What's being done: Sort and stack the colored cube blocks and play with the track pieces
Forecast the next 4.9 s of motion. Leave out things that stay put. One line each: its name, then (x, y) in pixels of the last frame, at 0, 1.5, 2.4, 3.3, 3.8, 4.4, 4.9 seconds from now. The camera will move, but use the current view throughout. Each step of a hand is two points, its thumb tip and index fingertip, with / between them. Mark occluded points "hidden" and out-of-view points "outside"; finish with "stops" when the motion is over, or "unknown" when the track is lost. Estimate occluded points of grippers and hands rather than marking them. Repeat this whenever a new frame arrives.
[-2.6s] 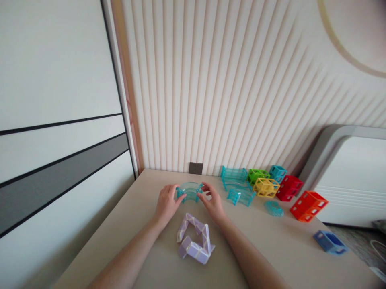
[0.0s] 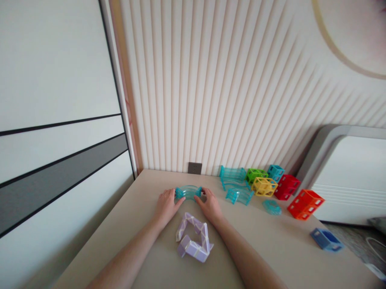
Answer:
translucent teal curved track piece: (189, 192) (189, 192) (190, 192) (194, 194) (206, 202) (232, 211) (246, 211)
right hand: (197, 196)/(199, 189) (196, 198)/(199, 192) (197, 199)/(199, 194) (201, 201)/(203, 195) (214, 208)/(216, 203) (241, 217)/(241, 210) (254, 217)/(256, 212)

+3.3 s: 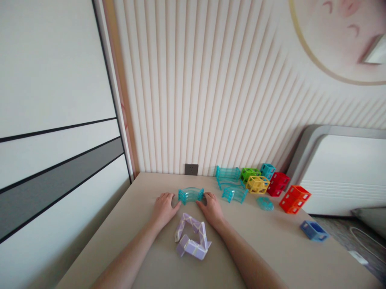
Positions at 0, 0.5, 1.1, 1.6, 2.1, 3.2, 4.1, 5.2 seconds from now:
translucent teal curved track piece: (191, 194) (203, 201) (228, 209) (241, 208) stops
purple and white snake puzzle: (192, 238) (192, 238) (192, 238) (192, 238) (193, 236) (184, 203) (193, 198) (196, 199)
left hand: (178, 202)/(175, 198) (178, 204)/(176, 199) (177, 203)/(176, 199) (178, 201)/(177, 198) (187, 220)/(191, 214) (181, 197)/(176, 189) (183, 202)/(179, 188) (185, 201)/(183, 207)
right hand: (199, 201)/(200, 196) (211, 207)/(212, 202) (237, 215)/(237, 208) (249, 214)/(250, 209) (249, 214)/(250, 209) (199, 212)/(197, 201) (203, 199)/(200, 196) (203, 198)/(207, 198)

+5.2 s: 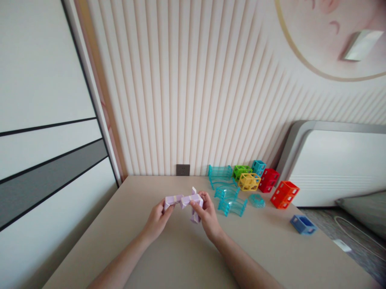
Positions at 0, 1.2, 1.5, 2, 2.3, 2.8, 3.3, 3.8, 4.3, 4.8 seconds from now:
purple and white snake puzzle: (186, 201) (186, 202) (187, 204) (188, 205) (188, 205) (187, 206) (186, 210) (187, 208) (180, 192) (183, 195)
left hand: (174, 205)/(172, 210) (170, 203)/(170, 200) (170, 203)/(170, 196) (171, 205)/(171, 195) (170, 202)/(173, 199) (169, 200)/(170, 206) (170, 203)/(170, 215) (168, 200)/(169, 207) (156, 199)/(163, 202) (170, 198)/(175, 203)
right hand: (192, 200)/(197, 199) (194, 199)/(195, 194) (192, 200)/(191, 196) (193, 198)/(192, 203) (193, 199)/(193, 203) (191, 203)/(191, 203) (188, 211)/(189, 207) (196, 197)/(190, 206) (199, 206)/(178, 209) (204, 207)/(189, 196)

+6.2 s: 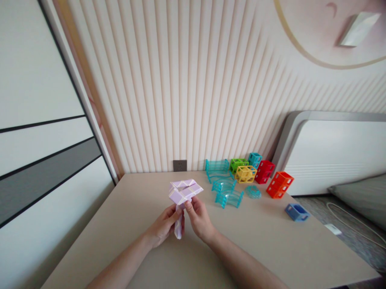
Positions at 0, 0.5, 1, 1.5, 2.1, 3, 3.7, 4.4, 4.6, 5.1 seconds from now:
purple and white snake puzzle: (183, 197) (192, 193) (191, 193) (191, 195) (191, 196) (190, 198) (184, 195) (179, 197) (179, 197) (180, 217)
left hand: (181, 208)/(183, 214) (189, 222)/(187, 218) (181, 213)/(183, 209) (181, 212)/(186, 212) (182, 212)/(178, 219) (178, 207)/(176, 204) (174, 204)/(176, 199) (176, 207)/(180, 198) (174, 206)/(177, 198) (171, 211)/(173, 207)
right hand: (186, 201)/(180, 201) (188, 195)/(188, 193) (194, 192)/(190, 197) (185, 200)/(181, 201) (184, 200)/(181, 201) (181, 203)/(188, 214) (181, 206)/(182, 205) (185, 201)/(183, 209) (183, 204)/(179, 208) (191, 194)/(185, 191)

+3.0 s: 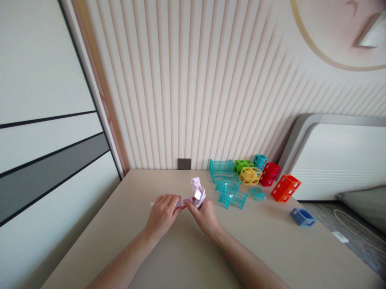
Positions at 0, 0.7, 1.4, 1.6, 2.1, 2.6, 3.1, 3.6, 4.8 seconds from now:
purple and white snake puzzle: (194, 196) (189, 193) (184, 195) (184, 195) (185, 214) (187, 218) (183, 214) (179, 207) (184, 184)
left hand: (182, 205)/(180, 202) (179, 201)/(181, 196) (180, 204)/(184, 195) (179, 203)/(182, 196) (176, 207)/(178, 203) (182, 209)/(182, 206) (182, 207)/(183, 197) (178, 202)/(181, 193) (172, 197)/(175, 191)
right hand: (186, 201)/(192, 211) (186, 203)/(187, 202) (190, 199)/(188, 206) (188, 201)/(184, 205) (197, 193)/(190, 189) (189, 203)/(187, 203) (185, 204)/(189, 206) (187, 203)/(186, 197) (197, 192)/(202, 179)

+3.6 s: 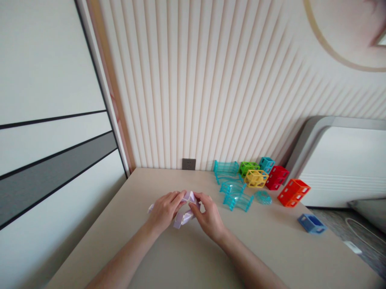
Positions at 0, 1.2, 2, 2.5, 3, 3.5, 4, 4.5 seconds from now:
purple and white snake puzzle: (185, 206) (189, 184) (189, 198) (189, 203) (191, 208) (191, 198) (191, 198) (190, 203)
left hand: (184, 202)/(186, 193) (177, 196)/(180, 190) (189, 208)/(185, 205) (189, 215)/(185, 212) (191, 219)/(187, 214) (187, 206)/(182, 204) (186, 206)/(181, 205) (176, 204)/(178, 203)
right hand: (192, 203)/(191, 197) (202, 193)/(208, 180) (190, 204)/(190, 199) (200, 207)/(188, 189) (202, 209)/(195, 196) (196, 200)/(199, 193) (197, 199)/(200, 193) (194, 205)/(200, 194)

